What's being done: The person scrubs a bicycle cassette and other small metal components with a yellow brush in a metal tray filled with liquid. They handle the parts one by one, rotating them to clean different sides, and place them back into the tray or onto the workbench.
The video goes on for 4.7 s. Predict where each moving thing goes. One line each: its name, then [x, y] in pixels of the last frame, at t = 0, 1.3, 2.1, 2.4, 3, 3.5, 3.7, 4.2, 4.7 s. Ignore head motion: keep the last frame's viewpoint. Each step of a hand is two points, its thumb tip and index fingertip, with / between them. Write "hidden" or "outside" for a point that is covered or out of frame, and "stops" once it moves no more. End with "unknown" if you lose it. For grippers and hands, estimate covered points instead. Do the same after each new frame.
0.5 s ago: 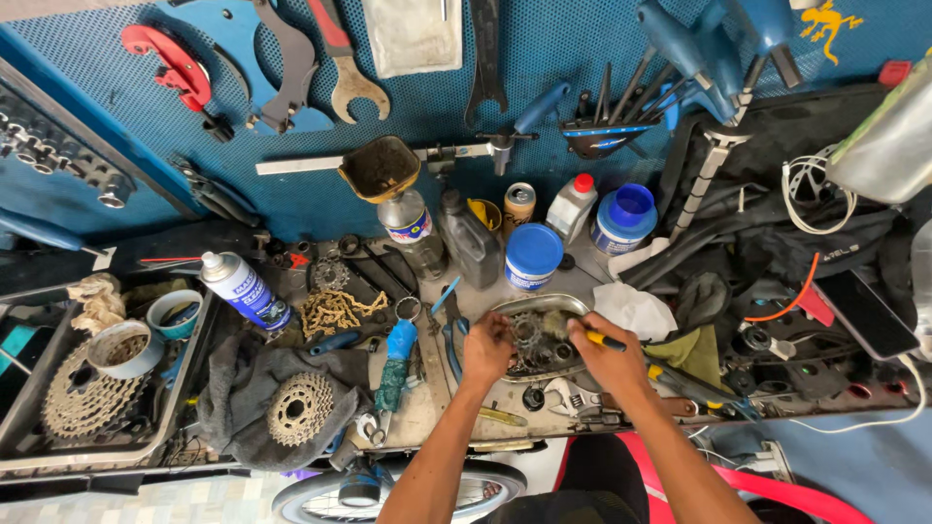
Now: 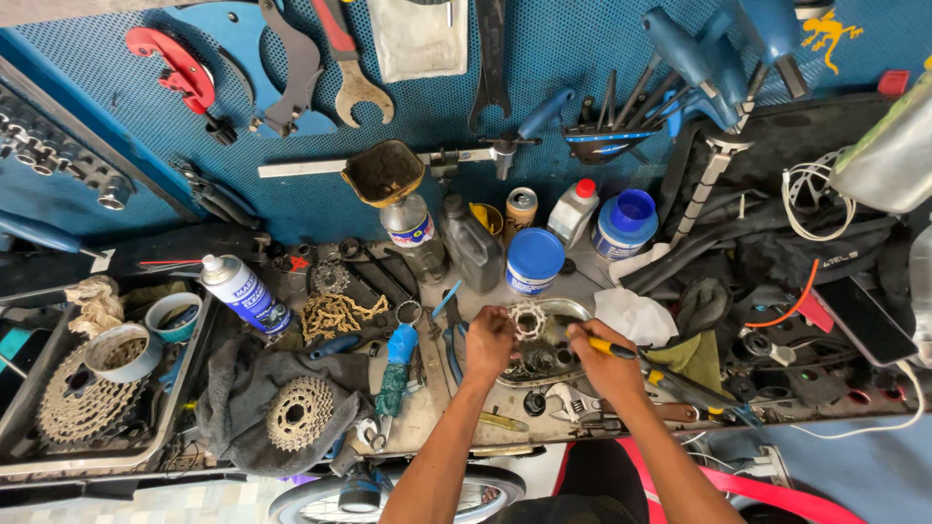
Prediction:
yellow-handled brush: [594, 342] [575, 330] [565, 354] [565, 361] [587, 345] [585, 334] [567, 335] [593, 339] [575, 349]
left hand: [509, 323]/[507, 315] [515, 328]/[523, 313] [505, 319]/[509, 306] [508, 321]/[509, 314] [518, 340]/[516, 316] [515, 333]/[517, 323] [518, 326]/[518, 312] [515, 318]/[517, 306] [513, 312]/[518, 304]
right hand: [575, 329]/[578, 338] [565, 321]/[566, 327] [548, 347]/[554, 348] [551, 354]/[555, 351] [572, 350]/[581, 328] [562, 321]/[565, 326] [556, 326]/[559, 326] [565, 323]/[571, 328] [559, 334]/[563, 340]

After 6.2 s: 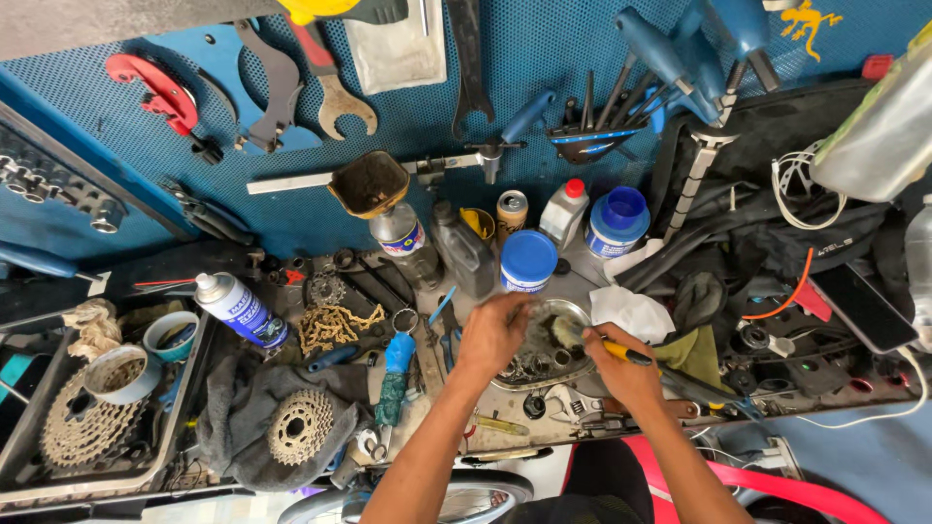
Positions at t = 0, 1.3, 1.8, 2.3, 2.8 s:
small silver sprocket: [524, 310] [352, 358] [325, 388] [297, 419] [297, 419]
left hand: [528, 305]/[531, 292] [355, 363]/[353, 354] [302, 387]/[290, 373] [514, 374]/[508, 339] [508, 356]/[508, 333]

